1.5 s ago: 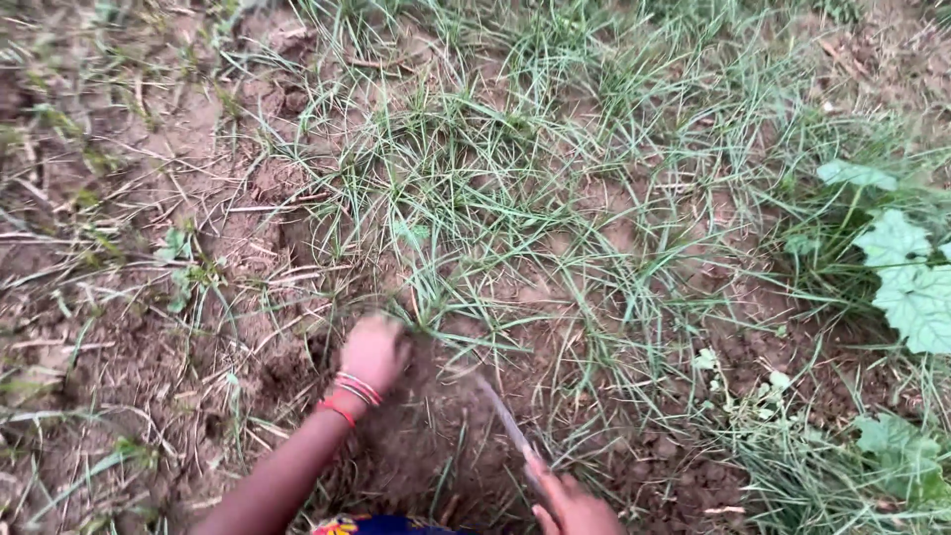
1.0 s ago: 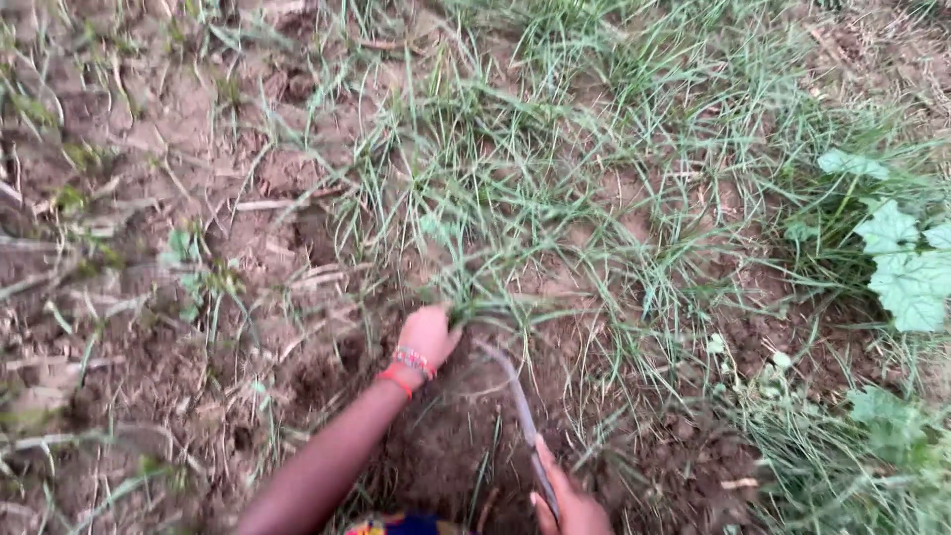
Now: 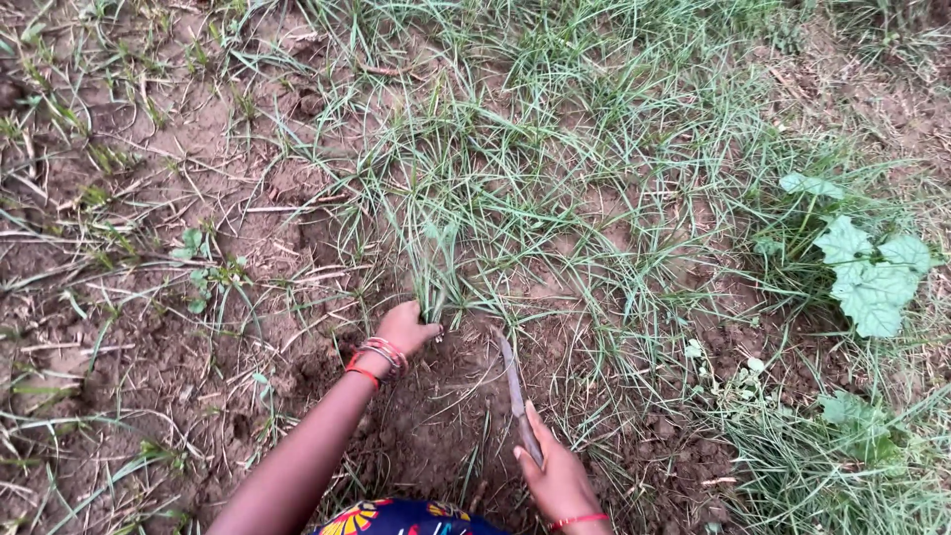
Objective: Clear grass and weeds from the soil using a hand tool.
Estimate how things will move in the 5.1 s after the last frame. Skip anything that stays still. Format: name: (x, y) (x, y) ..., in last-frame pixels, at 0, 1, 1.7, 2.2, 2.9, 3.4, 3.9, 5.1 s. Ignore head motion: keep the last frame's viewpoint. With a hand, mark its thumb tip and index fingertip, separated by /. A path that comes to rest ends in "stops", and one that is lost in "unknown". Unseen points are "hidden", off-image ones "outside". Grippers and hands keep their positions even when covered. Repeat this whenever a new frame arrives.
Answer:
metal sickle with wooden handle: (516, 395) (494, 405) (393, 337) (394, 399) (437, 351) (440, 402) (453, 345) (509, 385)
thick bunch of green grass: (431, 285) (435, 281) (340, 268) (335, 255) (416, 279) (390, 275) (412, 273) (472, 281)
left hand: (438, 320)/(430, 312) (456, 322)/(449, 319) (354, 296)/(327, 290) (339, 291)/(327, 288) (401, 307)/(390, 291) (399, 317)/(394, 309) (407, 300)/(393, 280) (452, 306)/(441, 297)
right hand: (514, 448)/(532, 397) (500, 474)/(514, 418) (403, 400)/(405, 346) (410, 454)/(409, 395) (440, 411)/(447, 361) (457, 459)/(465, 410) (461, 399)/(464, 352) (503, 452)/(522, 408)

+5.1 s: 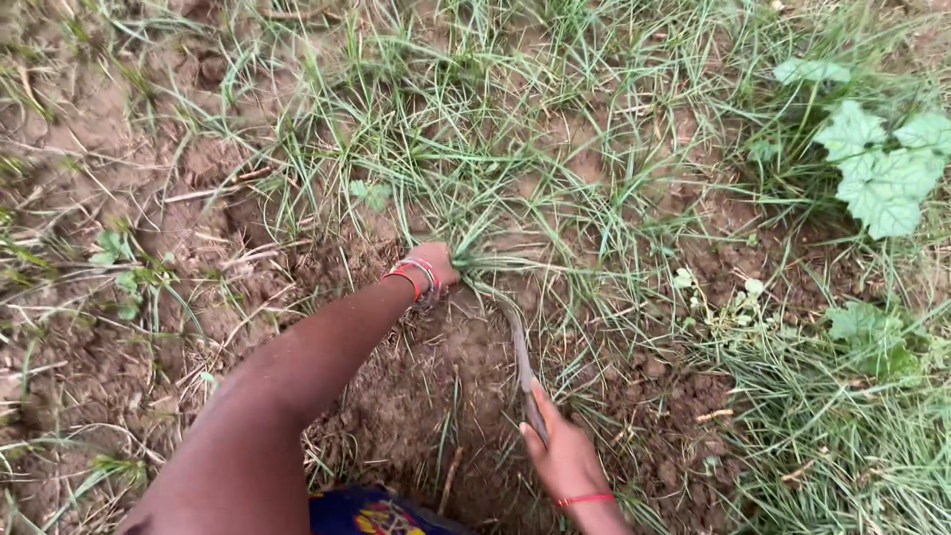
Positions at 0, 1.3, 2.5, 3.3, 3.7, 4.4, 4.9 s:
metal sickle with wooden handle: (523, 361) (502, 363) (467, 321) (450, 282) (440, 284) (488, 278) (477, 274)
thick bunch of green grass: (471, 250) (459, 185) (445, 202) (435, 199) (444, 205) (462, 187) (475, 192)
left hand: (454, 281)/(443, 272) (441, 227)/(435, 224) (438, 261)/(423, 244) (433, 243)/(413, 229) (427, 233)/(417, 228) (460, 235)/(443, 225) (455, 234)/(447, 223)
right hand: (526, 432)/(541, 383) (509, 429)/(522, 375) (481, 383)/(489, 335) (454, 332)/(460, 289) (449, 340)/(451, 295) (485, 328)/(498, 287) (475, 327)/(483, 283)

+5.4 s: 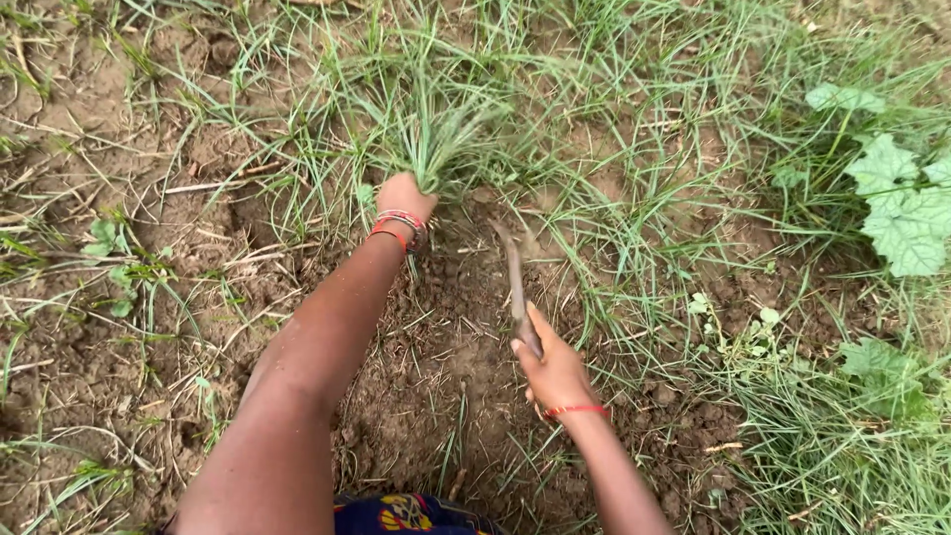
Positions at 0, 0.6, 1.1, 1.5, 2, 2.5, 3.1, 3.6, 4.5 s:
metal sickle with wooden handle: (517, 290) (475, 251) (484, 283) (477, 246) (445, 193) (424, 202) (435, 209) (443, 223) (404, 244)
thick bunch of green grass: (431, 153) (468, 164) (466, 166) (380, 109) (414, 105) (395, 105) (412, 108) (331, 139) (335, 109)
left hand: (436, 197)/(416, 194) (432, 201)/(430, 190) (432, 210)/(425, 191) (384, 153)/(366, 145) (402, 150)/(385, 125) (372, 153)/(368, 130) (391, 156)/(382, 139) (359, 178)/(338, 172) (346, 158)/(334, 147)
right hand: (514, 344)/(535, 301) (476, 308)/(482, 264) (491, 342)/(498, 303) (479, 307)/(492, 263) (444, 245)/(453, 199) (431, 262)/(434, 211) (441, 265)/(441, 216) (446, 286)/(452, 235) (411, 308)/(415, 256)

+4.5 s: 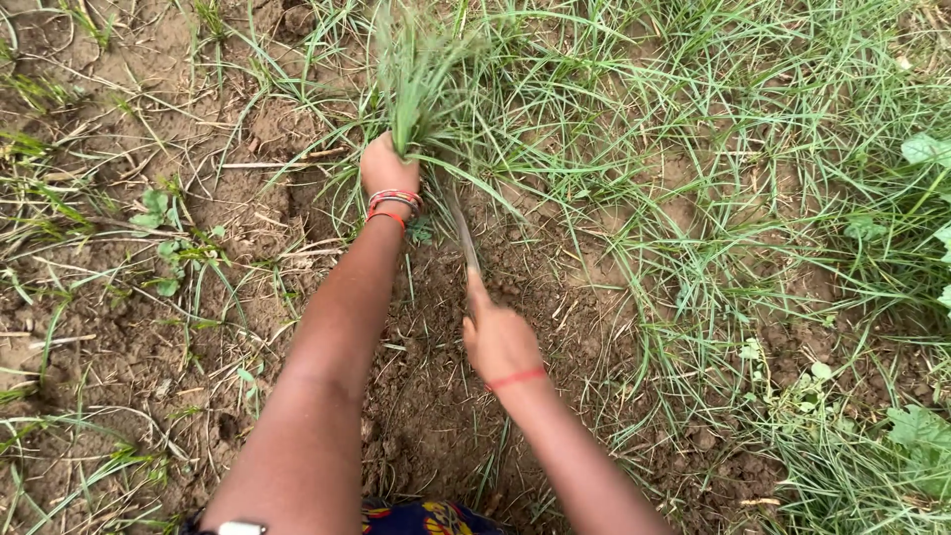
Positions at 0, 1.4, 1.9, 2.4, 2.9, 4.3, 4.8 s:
metal sickle with wooden handle: (468, 250) (507, 220) (506, 241) (487, 294) (567, 296) (616, 341) (603, 300)
thick bunch of green grass: (412, 101) (522, 145) (528, 156) (539, 170) (526, 149) (594, 171) (642, 213)
left hand: (414, 152)/(404, 139) (482, 161)/(481, 151) (470, 171)/(477, 161) (492, 188)/(492, 178) (512, 191)/(489, 176) (572, 220)/(552, 205) (589, 230)/(602, 219)
right hand: (466, 316)/(477, 263) (499, 276)/(518, 225) (493, 295)/(508, 244) (497, 362)/(500, 309) (545, 347)/(580, 301) (592, 395)/(627, 353) (581, 345)/(608, 302)

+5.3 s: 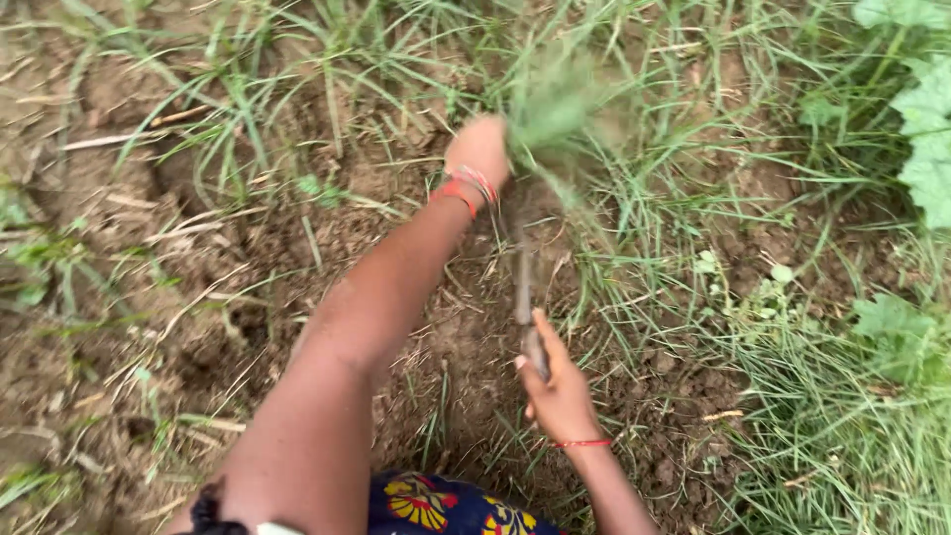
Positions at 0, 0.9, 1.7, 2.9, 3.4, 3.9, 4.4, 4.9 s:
metal sickle with wooden handle: (525, 302) (437, 169) (448, 227) (551, 401) (549, 360) (666, 412) (661, 411) (626, 333)
thick bunch of green grass: (547, 116) (474, 88) (474, 112) outside hidden hidden hidden hidden
small bunch of green grass: hidden hidden hidden hidden hidden (620, 268) (635, 288) (632, 244)
left hand: (498, 151)/(500, 137) (434, 119)/(435, 109) (445, 155)/(436, 144) (587, 331)/(607, 321) (528, 237)/(531, 233) (587, 283)/(594, 277) (602, 279)/(623, 275) (602, 258)/(612, 247)
right hand: (520, 359)/(543, 305) (442, 209)/(464, 162) (450, 277)/(460, 227) (940, 455)/outside (559, 422)/(575, 412) (626, 475)/(663, 436) (614, 473)/(657, 439) (588, 380)/(619, 339)

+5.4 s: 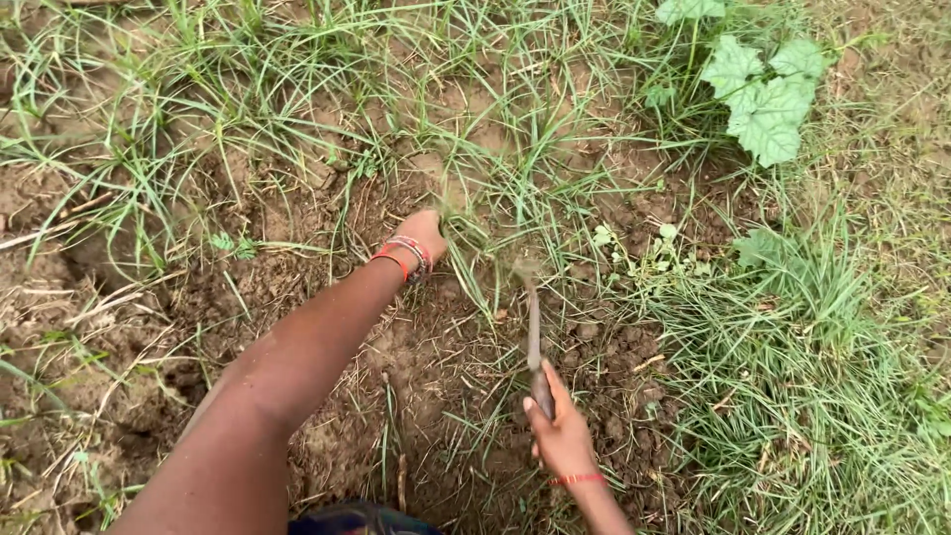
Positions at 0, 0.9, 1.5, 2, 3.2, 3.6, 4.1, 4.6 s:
metal sickle with wooden handle: (535, 345) (487, 380) (585, 329) (552, 307) (487, 297) (506, 299) (482, 298) (512, 326)
small bunch of green grass: (461, 245) (504, 295) (535, 244) (545, 242) (479, 208) (458, 193) (489, 224) (448, 168)
left hand: (450, 245)/(451, 228) (473, 315)/(471, 295) (533, 259)/(519, 246) (543, 270)/(538, 250) (464, 239)/(444, 225) (446, 219)/(436, 217) (452, 238)/(459, 232) (456, 206)/(446, 204)
right hand: (525, 403)/(551, 360) (493, 434)/(508, 387) (570, 383)/(595, 343) (538, 366)/(552, 327) (487, 354)/(500, 305) (503, 365)/(521, 318) (488, 350)/(495, 303) (515, 386)/(527, 344)

